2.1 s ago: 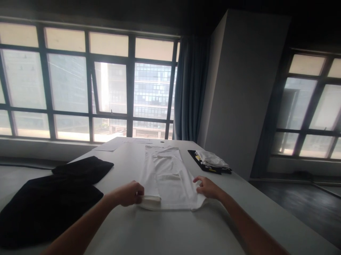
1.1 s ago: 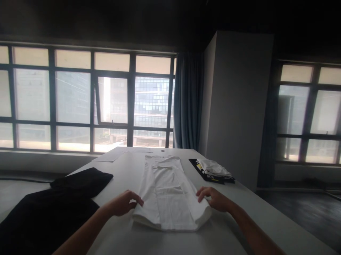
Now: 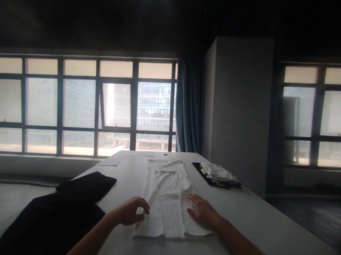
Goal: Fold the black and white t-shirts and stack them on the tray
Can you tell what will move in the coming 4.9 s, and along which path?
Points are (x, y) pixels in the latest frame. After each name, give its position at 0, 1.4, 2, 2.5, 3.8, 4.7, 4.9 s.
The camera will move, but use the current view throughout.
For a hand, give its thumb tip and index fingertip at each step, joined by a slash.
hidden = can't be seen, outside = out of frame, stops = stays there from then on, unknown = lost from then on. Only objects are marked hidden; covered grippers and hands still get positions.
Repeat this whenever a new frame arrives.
left hand: (143, 221)/(149, 216) (135, 219)/(146, 215) (141, 213)/(149, 211) (144, 197)/(142, 202) (138, 233)/(142, 208) (160, 215)/(158, 203) (154, 208)/(152, 197)
right hand: (188, 208)/(187, 199) (200, 203)/(197, 203) (200, 216)/(196, 211) (196, 195)/(196, 196) (205, 224)/(203, 207) (183, 208)/(184, 199) (189, 203)/(190, 195)

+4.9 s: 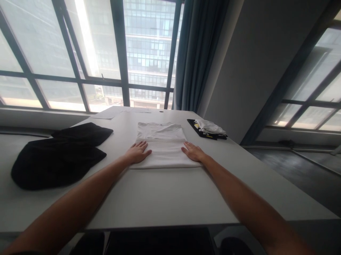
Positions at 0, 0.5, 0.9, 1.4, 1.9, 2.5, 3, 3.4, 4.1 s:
white t-shirt: (163, 146) (164, 146) (165, 146) (165, 145) (161, 149) (157, 147) stops
left hand: (151, 150)/(148, 144) (130, 159)/(139, 151) (138, 156)/(145, 153) (141, 137)/(141, 141) (140, 142)/(139, 133) (132, 149)/(132, 142) (135, 156)/(133, 152) (159, 158)/(161, 151) (139, 145)/(132, 140)
right hand: (181, 148)/(183, 143) (195, 156)/(188, 147) (192, 154)/(189, 153) (197, 133)/(195, 133) (185, 146)/(183, 141) (183, 148)/(182, 141) (186, 148)/(184, 146) (173, 151)/(170, 145) (183, 148)/(185, 142)

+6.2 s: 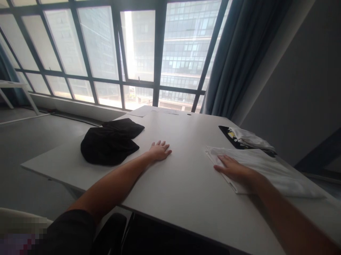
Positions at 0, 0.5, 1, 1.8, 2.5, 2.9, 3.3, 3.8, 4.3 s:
white t-shirt: (258, 170) hidden hidden (275, 174) stops
black t-shirt with pink lettering: (110, 142) (110, 142) (110, 142) (107, 140) (109, 141) (173, 150) (174, 151) (186, 154) (186, 165)
left hand: (171, 151)/(169, 146) (171, 151)/(169, 146) (172, 150)/(169, 146) (138, 129)/(139, 129) (138, 126)/(138, 123) (177, 158)/(183, 146) (163, 146)/(162, 145) (152, 133)/(156, 131) (164, 128)/(171, 125)

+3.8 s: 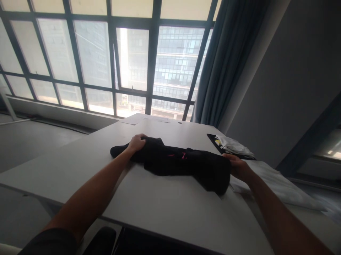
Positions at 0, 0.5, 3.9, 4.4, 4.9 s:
black t-shirt with pink lettering: (176, 161) (176, 172) (167, 145) (166, 146) (163, 146)
left hand: (145, 141)/(148, 139) (156, 136)/(162, 133) (147, 132)/(147, 131) (159, 123)/(157, 122) (145, 128)/(143, 128)
right hand: (223, 158)/(221, 160) (171, 157)/(172, 140) (194, 141)/(195, 140) stops

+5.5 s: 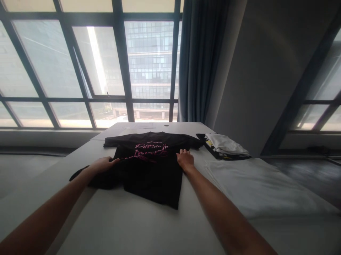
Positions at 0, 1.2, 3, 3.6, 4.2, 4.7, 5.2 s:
black t-shirt with pink lettering: (149, 163) (150, 183) (153, 177) (160, 177) stops
left hand: (119, 160)/(113, 162) (84, 207)/(93, 193) unknown
right hand: (177, 153)/(180, 153) (213, 205)/(213, 195) (187, 169)/(187, 171) stops

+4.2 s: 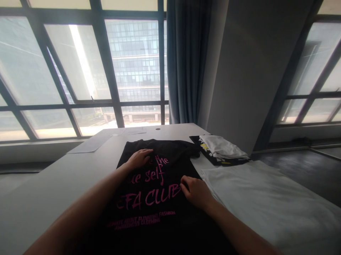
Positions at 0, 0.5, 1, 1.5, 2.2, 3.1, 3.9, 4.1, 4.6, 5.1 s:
left hand: (148, 156)/(153, 151) (126, 154)/(123, 157) (120, 152)/(117, 153) (140, 154)/(134, 148) (141, 146)/(139, 142) (147, 141)/(146, 138) (122, 149)/(117, 149) (123, 155)/(122, 151) (127, 170)/(128, 163) (126, 169)/(128, 164)
right hand: (182, 185)/(183, 187) (182, 184)/(182, 186) (182, 184)/(182, 186) (182, 184)/(182, 186) (182, 184)/(182, 186) (182, 184)/(183, 186) (182, 184)/(182, 186) (181, 185)/(182, 185) (187, 152)/(193, 154) (149, 136)/(152, 132)

